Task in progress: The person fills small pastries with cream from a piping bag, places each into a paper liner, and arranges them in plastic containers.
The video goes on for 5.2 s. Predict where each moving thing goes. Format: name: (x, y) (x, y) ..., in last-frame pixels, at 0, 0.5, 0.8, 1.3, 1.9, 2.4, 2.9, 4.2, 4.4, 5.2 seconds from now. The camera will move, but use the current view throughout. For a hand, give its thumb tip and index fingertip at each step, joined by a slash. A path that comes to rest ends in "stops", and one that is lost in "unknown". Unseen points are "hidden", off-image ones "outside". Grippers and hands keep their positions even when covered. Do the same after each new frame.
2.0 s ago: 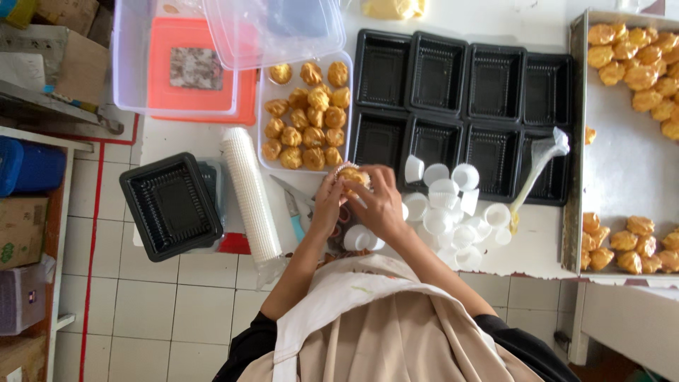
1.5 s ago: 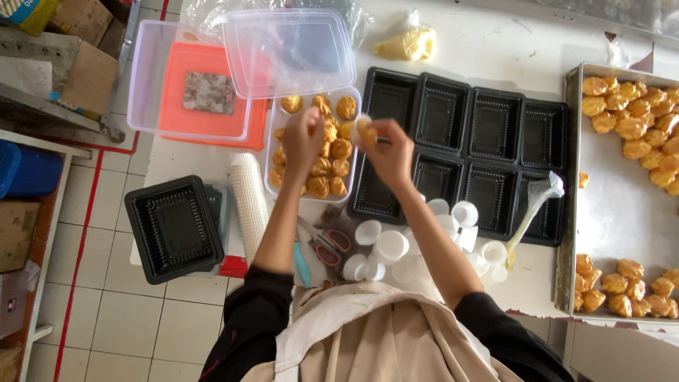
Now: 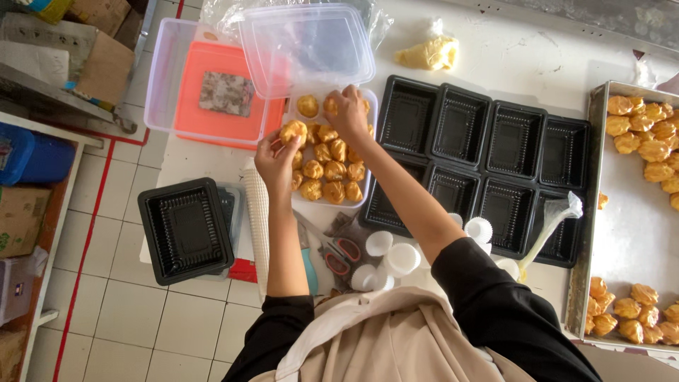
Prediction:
cream puff: (293, 133) (339, 148) (407, 173) (403, 225) (400, 239) (392, 214) (433, 150) (350, 112) (351, 110) (352, 117)
cream puff: (363, 106) (363, 106) (363, 106) (363, 106) (363, 106) (363, 106) (364, 111) (306, 165) (304, 170) (337, 208)
white paper liner: (379, 243) (379, 243) (379, 243) (376, 258) (381, 230) (392, 203) (423, 153) hidden hidden (352, 121)
left hand: (296, 137)/(283, 129) (337, 150)/(331, 139) (380, 215)/(376, 203) (374, 246)/(381, 237) (376, 223)/(372, 222) (378, 197)/(375, 197) (368, 119)/(365, 102) (315, 173)/(296, 159) (314, 176)/(295, 162) (348, 214)/(330, 190)
right hand: (326, 114)/(330, 98) (348, 153)/(344, 132) (419, 173)/(409, 159) (414, 227)/(404, 209) (393, 246)/(399, 227) (389, 227)/(388, 208) (420, 161)/(429, 147) (343, 120)/(347, 103) (347, 117)/(347, 102) (431, 227)/(446, 208)

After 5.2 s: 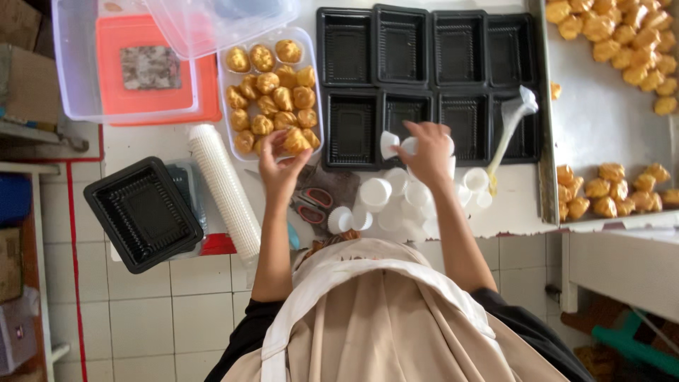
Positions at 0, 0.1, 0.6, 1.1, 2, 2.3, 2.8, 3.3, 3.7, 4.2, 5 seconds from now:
cream puff: (262, 57) (262, 57) (262, 57) (262, 57) (262, 57) (262, 57) (262, 57) (262, 57) (262, 57) (262, 57) (270, 44)
cream puff: (287, 51) (287, 51) (287, 51) (287, 51) (287, 51) (287, 51) (295, 48) (295, 45) (189, 58) (179, 73) (165, 95)
cream puff: (294, 141) (308, 146) (301, 159) (297, 144) (220, 95) (182, 90) (191, 90) stops
white paper liner: (287, 55) (287, 55) (287, 55) (287, 55) (287, 55) (287, 55) (252, 58) (217, 60) (189, 62) (179, 74) (164, 92)
white paper liner: (389, 144) (391, 147) (322, 155) (302, 142) (227, 97) (187, 93) (196, 94) (195, 94) (189, 88) stops
clear plastic container: (129, 58) (129, 58) (129, 58) (129, 58) (129, 58) (129, 58) (129, 58) (129, 58) (129, 58) (143, 56) (137, 56)
left hand: (309, 150)/(286, 130) (320, 156)/(300, 133) (323, 166)/(303, 137) (315, 160)/(304, 131) (248, 112)/(230, 90) (204, 103)/(183, 84) (210, 105)/(189, 85) (204, 92)/(192, 82) (133, 84)/(118, 75) (170, 70)/(176, 78) (134, 92)/(107, 83)
right hand: (397, 148)/(407, 125) (389, 153)/(396, 127) (341, 139)/(322, 131) (325, 132)/(308, 127) (311, 119)/(298, 114) (313, 98)/(305, 94) (296, 61)/(302, 38) (298, 58)/(300, 38) (201, 79)/(186, 60) (209, 88)/(193, 75) (273, 61)/(272, 37)

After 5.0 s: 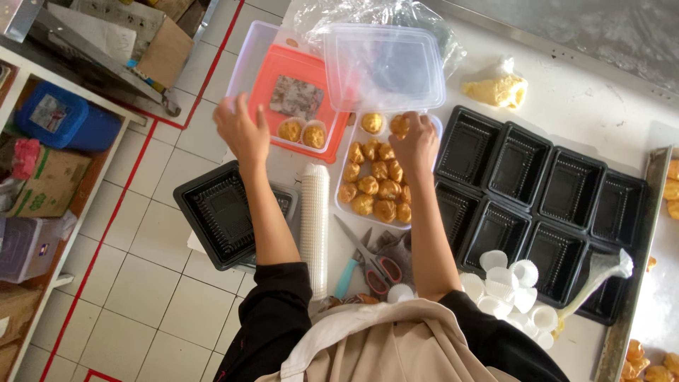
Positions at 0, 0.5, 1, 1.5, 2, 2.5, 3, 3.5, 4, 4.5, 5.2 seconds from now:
cream puff: (400, 125) (265, 122) stops
cream puff in paper liner: (371, 122) (371, 122) (372, 124) (372, 129) (373, 130) (247, 106) stops
white paper liner: hidden hidden hidden hidden hidden hidden hidden hidden (445, 282) (459, 271) (350, 186)
left hand: (262, 111)/(245, 96) (253, 122)/(225, 102) (258, 127)/(245, 112) (258, 124)/(259, 134) (261, 125)/(261, 130) (259, 125)/(255, 121) (275, 123)/(266, 111) (378, 178)/(378, 170) (397, 200)/(398, 196) (406, 216)/(409, 213) (329, 174)/(355, 176)
right hand: (390, 135)/(400, 115) (261, 126)/(263, 107) (363, 133)/(387, 114) (365, 139)/(383, 118) (363, 129)/(367, 118) (244, 113)/(247, 97) (311, 146)/(314, 123) (426, 268)/(435, 248) (425, 294)/(435, 276) (439, 283)/(450, 280) (378, 147)/(383, 133)

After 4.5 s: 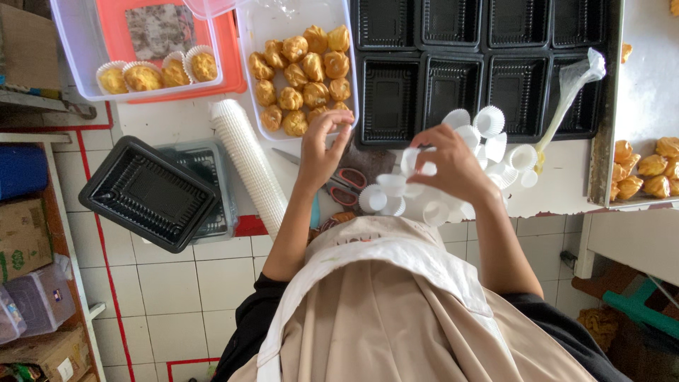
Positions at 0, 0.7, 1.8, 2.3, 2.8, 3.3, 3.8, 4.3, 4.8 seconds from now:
cream puff: (295, 49) (293, 44) (262, 121) (188, 40) outside (102, 23) (114, 42) (103, 50) (103, 50)
cream puff: (276, 55) (276, 55) (276, 55) (276, 55) (276, 55) (276, 55) (276, 55) (286, 41) (297, 26)
white paper liner: (418, 162) (270, 119) (260, 125) (182, 45) (117, 9) (104, 28) (103, 38) (101, 49) (101, 49)
clear plastic container: (138, 42) (138, 42) (138, 42) (124, 21) (132, 7) (127, 4) outside (118, 6) (141, 26)
left hand: (348, 125)/(350, 119) (249, 113)/(280, 102) (251, 108)/(259, 94) (148, 54)/(126, 58) (157, 35)/(124, 56) (161, 39)/(139, 57) (171, 45)/(113, 46) (178, 33)/(145, 35) (345, 145)/(336, 145)
right hand: (409, 179)/(419, 172) (294, 55)/(293, 34) (262, 135)/(251, 113) (196, 50)/(193, 30) (122, 8)/outside (110, 35)/(113, 15) (119, 50)/(115, 31) (229, 35)/(210, 10) (298, 41)/(290, 5)

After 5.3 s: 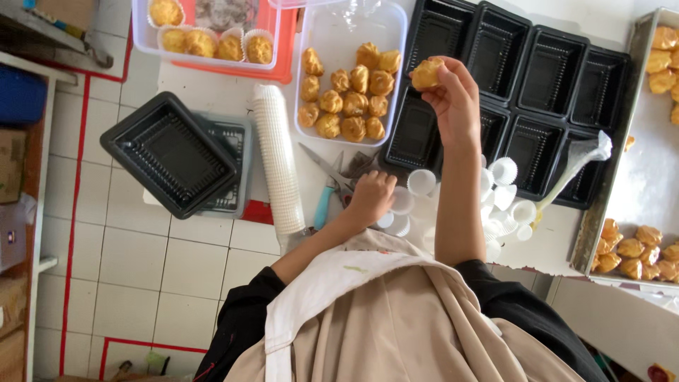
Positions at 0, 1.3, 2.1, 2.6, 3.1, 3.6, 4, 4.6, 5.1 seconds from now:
cream puff: (426, 74) (339, 117) outside outside stops
cream puff: (312, 62) (312, 62) (312, 62) (324, 55) (455, 78) (432, 116) (391, 150) (397, 152) (446, 177)
white paper liner: (399, 201) (342, 121) outside outside stops
white paper liner: (421, 183) (421, 183) (421, 183) (421, 183) (421, 183) (396, 182) (390, 177) stops
nearly empty piping bag: (569, 172) (569, 172) (569, 172) (569, 172) (569, 172) (569, 172) (569, 172) (567, 170) (506, 106)
left hand: (396, 196)/(390, 186) (325, 113)/(321, 115) (300, 114)/(293, 103) (380, 159)/(377, 157) (415, 180)/(397, 174) (388, 176)/(376, 174) (404, 170)/(392, 131) (404, 172)/(394, 136) (432, 189)/(458, 159)
right hand: (444, 67)/(432, 61) (333, 141)/(336, 107) (231, 24)/outside (317, 65)/(320, 15) (484, 72)/(459, 69) (456, 107)/(432, 107) (412, 140)/(395, 141) (535, 197)/(538, 204) (537, 174)/(512, 167)

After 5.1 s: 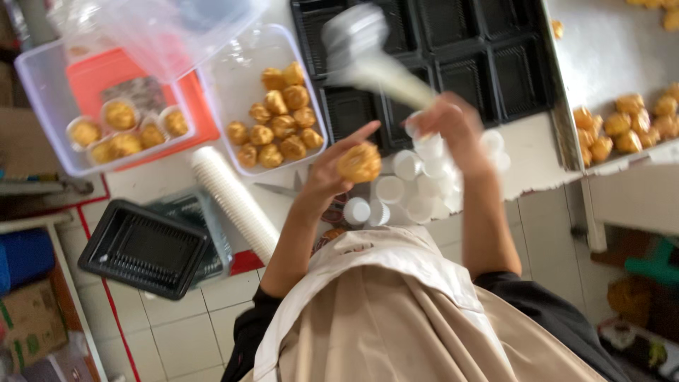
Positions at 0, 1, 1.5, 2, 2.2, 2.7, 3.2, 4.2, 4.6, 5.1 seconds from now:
cream puff: (360, 163) (296, 147) (293, 160) (306, 166) (309, 166) (316, 173) (318, 172) (274, 163) (315, 181) (308, 171)
white paper liner: (333, 184) (333, 184) (333, 184) (333, 184) (333, 184) (333, 184) (333, 184) (333, 184) (327, 176) (307, 176)
nearly empty piping bag: (387, 74) (279, 146) (359, 111) (359, 114) (372, 108) (380, 118) (400, 121) (339, 114) stops
left hand: (346, 183)/(362, 144) (274, 152)/(297, 131) (312, 183)/(279, 140) (324, 189)/(290, 138) (325, 189)/(295, 139) (329, 195)/(303, 145) (332, 197)/(308, 146) (288, 180)/(264, 153) (326, 191)/(307, 170) (318, 179)/(294, 163)
right hand: (447, 114)/(427, 119) (328, 217)/(328, 223) (349, 146)/(339, 142) (323, 166)/(319, 151) (325, 164)/(321, 151) (333, 162)/(320, 153) (340, 166)/(329, 165) (342, 178)/(356, 168) (330, 168)/(335, 165) (319, 166)/(316, 158)

